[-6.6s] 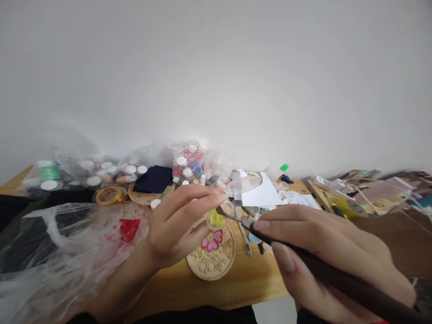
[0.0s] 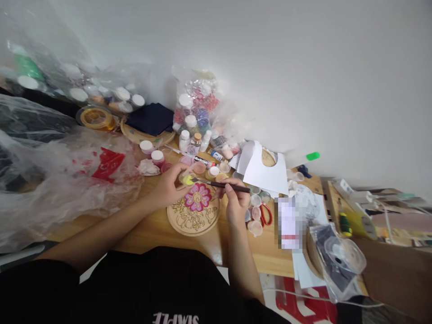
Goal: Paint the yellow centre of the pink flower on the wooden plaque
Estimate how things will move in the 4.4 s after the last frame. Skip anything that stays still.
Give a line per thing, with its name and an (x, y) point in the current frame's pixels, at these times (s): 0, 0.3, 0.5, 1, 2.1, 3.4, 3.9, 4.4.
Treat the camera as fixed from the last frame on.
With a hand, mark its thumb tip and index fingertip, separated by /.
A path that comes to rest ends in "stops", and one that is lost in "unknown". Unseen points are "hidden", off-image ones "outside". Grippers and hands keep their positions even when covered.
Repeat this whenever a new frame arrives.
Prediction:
dark-handled palette knife: (223, 185) (221, 186) (219, 185) (223, 185) (223, 185) (223, 192) stops
right hand: (225, 184)/(221, 183) (222, 185)/(219, 184) (220, 184)/(217, 183) (226, 184)/(222, 184) (227, 184)/(223, 183) (222, 191)/(218, 192) (223, 195)/(217, 197) (222, 195)/(216, 197)

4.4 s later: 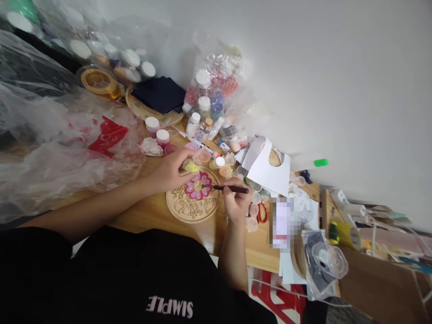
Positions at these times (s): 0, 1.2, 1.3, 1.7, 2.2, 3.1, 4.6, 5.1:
dark-handled palette knife: (226, 188) (225, 188) (226, 190) (225, 188) (222, 188) (212, 204) (219, 212) (223, 208)
right hand: (225, 187)/(219, 189) (226, 188)/(220, 191) (226, 188)/(220, 191) (225, 188)/(220, 189) (222, 187)/(215, 189) (207, 203)/(200, 202) (219, 212)/(212, 211) (223, 204)/(217, 205)

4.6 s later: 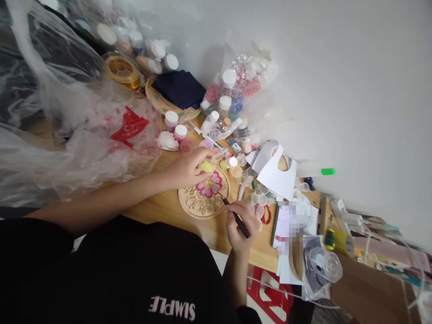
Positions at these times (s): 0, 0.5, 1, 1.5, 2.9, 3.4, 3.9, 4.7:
dark-handled palette knife: (232, 212) (235, 208) (234, 209) (232, 206) (245, 204) (233, 200) (243, 205) (242, 195)
right hand: (232, 211)/(225, 210) (235, 204)/(229, 204) (235, 204)/(228, 205) (232, 203)/(226, 204) (244, 200)/(238, 196) (229, 199)/(225, 192) (238, 202)/(235, 197) (245, 191)/(237, 192)

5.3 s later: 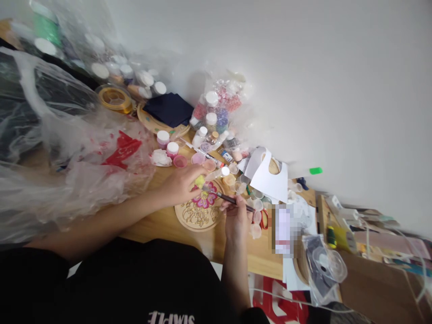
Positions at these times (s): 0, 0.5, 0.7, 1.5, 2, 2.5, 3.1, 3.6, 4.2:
dark-handled palette knife: (229, 200) (239, 208) (233, 211) (228, 214) (232, 211) (230, 205) (231, 208) (231, 209) (237, 209)
left hand: (198, 185)/(207, 177) (201, 182)/(205, 172) (201, 182)/(205, 171) (201, 183)/(205, 171) (201, 183)/(205, 171) (202, 182)/(207, 171) (200, 183)/(206, 171) (200, 183)/(206, 170) (198, 183)/(201, 169)
right hand: (238, 196)/(229, 198) (246, 205)/(240, 207) (236, 208)/(232, 209) (227, 212)/(225, 210) (234, 209)/(230, 210) (233, 201)/(227, 205) (234, 202)/(229, 207) (235, 204)/(229, 208) (243, 204)/(236, 209)

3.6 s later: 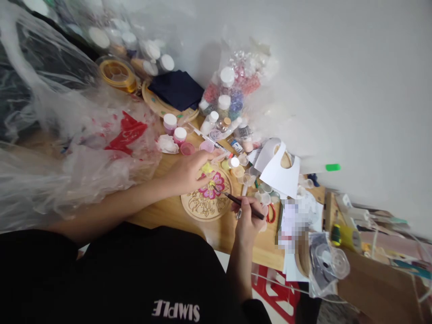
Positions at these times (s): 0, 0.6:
right hand: (244, 197)/(237, 201) (252, 199)/(244, 203)

